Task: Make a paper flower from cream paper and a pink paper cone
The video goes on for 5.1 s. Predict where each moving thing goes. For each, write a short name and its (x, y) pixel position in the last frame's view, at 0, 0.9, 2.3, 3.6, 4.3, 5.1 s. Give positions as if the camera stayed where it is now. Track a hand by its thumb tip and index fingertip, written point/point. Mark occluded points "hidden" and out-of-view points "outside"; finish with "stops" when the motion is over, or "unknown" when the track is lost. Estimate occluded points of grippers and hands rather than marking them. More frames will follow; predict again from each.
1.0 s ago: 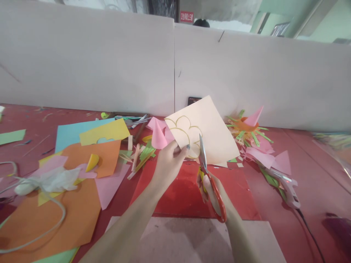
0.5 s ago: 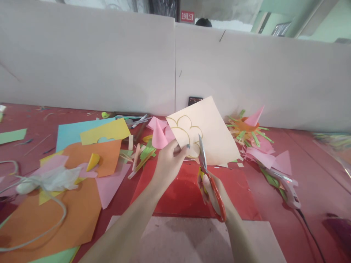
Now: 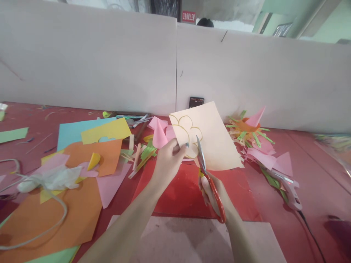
cream paper with flower outline: (204, 134) (203, 141) (202, 141) (200, 139) (187, 134) (189, 133)
left hand: (187, 147)/(184, 153) (184, 143)/(173, 154) (182, 142)/(174, 152) (185, 143)/(182, 146) (204, 155)/(201, 166) (196, 152)/(198, 161)
right hand: (201, 177)/(204, 188) (198, 180)/(204, 190) (195, 182)/(203, 193) (196, 183)/(202, 190) (204, 177)/(204, 185) (200, 174)/(205, 184)

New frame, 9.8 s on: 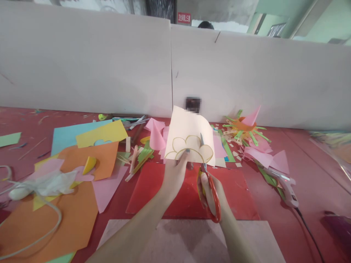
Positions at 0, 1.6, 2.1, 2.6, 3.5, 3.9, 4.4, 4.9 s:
cream paper with flower outline: (190, 137) (205, 140) (202, 139) (201, 138) (202, 139) (202, 139) (161, 120) (196, 133)
scissors with red and yellow handles: (206, 177) (210, 176) (209, 177) (209, 177) (205, 177) (201, 181) (196, 186) (206, 181)
left hand: (189, 151)/(189, 164) (191, 151)/(188, 167) (189, 151)/(186, 166) (187, 149)/(188, 158) (179, 144)/(177, 154) (178, 143)/(175, 156) (149, 136)/(153, 147) (174, 141)/(170, 156)

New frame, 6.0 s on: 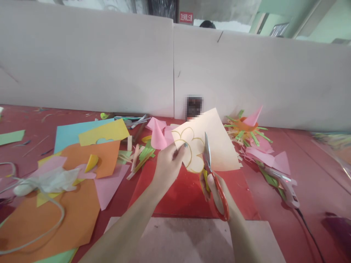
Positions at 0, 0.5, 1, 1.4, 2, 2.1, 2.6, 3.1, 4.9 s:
cream paper with flower outline: (208, 142) (208, 142) (209, 141) (207, 142) (206, 143) (206, 143) (202, 144) (202, 144) (201, 147)
left hand: (185, 146)/(179, 158) (186, 147)/(181, 158) (186, 146)/(181, 159) (185, 146)/(177, 159) (183, 145)/(175, 158) (182, 145)/(175, 157) (180, 143)/(171, 155) (184, 146)/(177, 157) (182, 144)/(172, 154)

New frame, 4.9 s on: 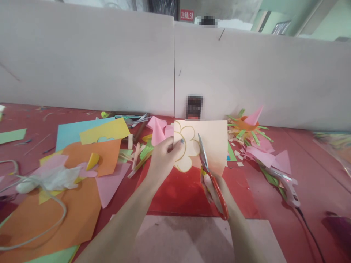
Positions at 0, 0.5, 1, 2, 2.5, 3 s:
cream paper with flower outline: (201, 145) (201, 145) (209, 142) stops
left hand: (183, 143)/(173, 153) (182, 142)/(172, 153) (196, 151)/(197, 152) (197, 151)/(200, 162) (196, 150)/(197, 158) (193, 148)/(195, 156)

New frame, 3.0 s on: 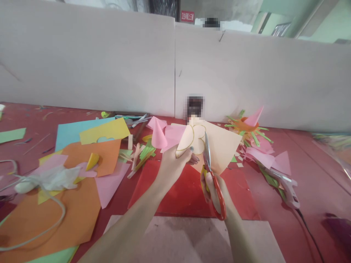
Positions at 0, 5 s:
left hand: (193, 149)/(196, 157) (187, 145)/(188, 148)

